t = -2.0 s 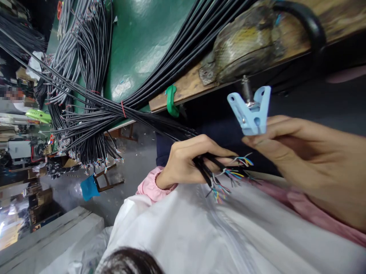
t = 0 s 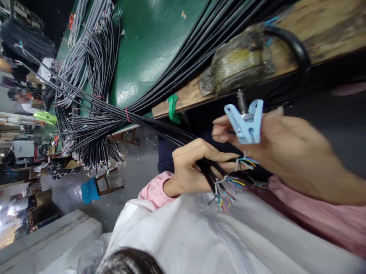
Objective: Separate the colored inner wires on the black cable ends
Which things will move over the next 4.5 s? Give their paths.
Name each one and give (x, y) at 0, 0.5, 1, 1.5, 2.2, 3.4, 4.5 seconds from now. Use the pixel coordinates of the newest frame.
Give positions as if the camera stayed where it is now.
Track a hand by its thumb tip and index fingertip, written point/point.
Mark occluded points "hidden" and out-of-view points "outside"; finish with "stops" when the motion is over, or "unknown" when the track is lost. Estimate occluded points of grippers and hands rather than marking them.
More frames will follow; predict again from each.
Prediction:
left hand: (260, 177)/(228, 163) (281, 167)/(230, 158) (251, 171)/(234, 160) (220, 170)/(225, 157) (238, 163)/(224, 156) (240, 149)/(220, 151) (243, 151)/(222, 147)
right hand: (272, 115)/(223, 129) (262, 101)/(225, 132) (259, 126)/(239, 143) (217, 165)/(224, 169) (227, 155)/(224, 157) (228, 149)/(226, 146) (235, 146)/(238, 147)

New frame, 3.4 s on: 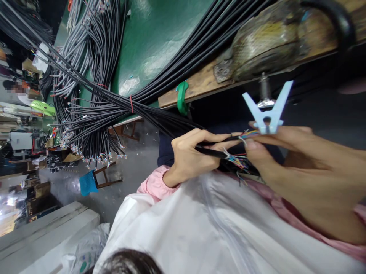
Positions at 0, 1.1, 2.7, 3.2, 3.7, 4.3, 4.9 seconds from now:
left hand: (253, 140)/(229, 143) (256, 142)/(231, 139) (253, 168)/(239, 158) (298, 152)/(249, 145) (296, 162)/(253, 150) (227, 151)/(222, 145) (247, 155)/(224, 148)
right hand: (238, 140)/(237, 136) (247, 137)/(250, 138) (262, 142)/(253, 150) (293, 74)/(239, 115) unknown

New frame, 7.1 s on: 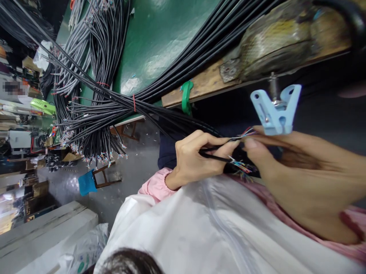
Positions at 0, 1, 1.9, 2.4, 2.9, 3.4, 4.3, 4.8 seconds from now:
left hand: (249, 141)/(230, 148) (254, 141)/(224, 146) (238, 140)/(233, 145) (242, 144)/(241, 144) (252, 143)/(240, 139) (269, 163)/(268, 151) (252, 168)/(245, 162) (239, 159)/(258, 145)
right hand: (239, 138)/(242, 134) (247, 137)/(245, 139) (257, 139)/(250, 140) (243, 145)/(252, 146) (247, 151)/(254, 148) (334, 136)/(313, 149) (261, 159)/(254, 169) (249, 151)/(241, 154)

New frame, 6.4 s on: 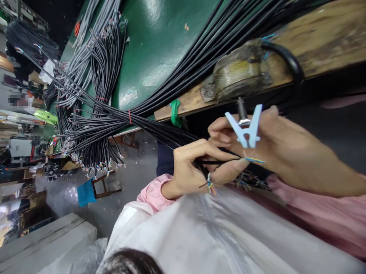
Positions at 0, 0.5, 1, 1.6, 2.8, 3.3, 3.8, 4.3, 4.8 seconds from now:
left hand: (262, 171)/(233, 165) (262, 163)/(240, 156) (270, 168)/(241, 165) (237, 165)/(230, 160) (234, 159)/(223, 160) (235, 158)/(223, 162) (238, 158)/(222, 162) (234, 170)/(234, 156) (215, 176)/(223, 183)
right hand: (257, 113)/(214, 133) (253, 111)/(226, 134) (265, 119)/(234, 144) (219, 155)/(227, 158) (234, 152)/(233, 158) (229, 151)/(235, 158) (222, 153)/(223, 154) (236, 175)/(228, 174) (238, 164)/(228, 165)

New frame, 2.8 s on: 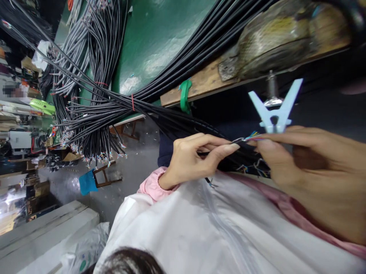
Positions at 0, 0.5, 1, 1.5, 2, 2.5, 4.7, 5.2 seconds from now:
left hand: (251, 145)/(235, 148) (253, 144)/(235, 150) (257, 145)/(233, 150) (251, 158)/(248, 143) (228, 165)/(234, 172) (235, 161)/(233, 171) (275, 163)/(244, 154) (311, 152)/(246, 148)
right hand: (251, 138)/(249, 145) (245, 137)/(250, 145) (238, 139)/(236, 141) (256, 164)/(242, 163) (258, 151)/(244, 153) (238, 159)/(237, 164) unknown

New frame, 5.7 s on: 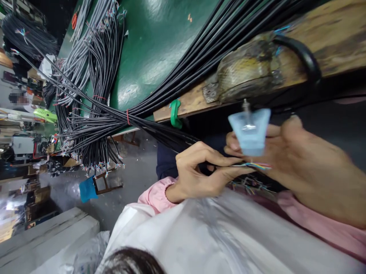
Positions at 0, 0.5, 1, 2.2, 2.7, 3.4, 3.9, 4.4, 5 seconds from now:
bundle of black cables with colored wire ends: (169, 137) (169, 138) (178, 146) (156, 132) (159, 144) (159, 148) (160, 149) (161, 146) (163, 146)
left hand: (268, 178)/(238, 168) (251, 182)/(235, 172) (171, 139)/(174, 141) unknown
right hand: (279, 122)/(235, 146) (238, 159)/(229, 161) (214, 169)/(208, 157) (199, 183)/(190, 170) unknown

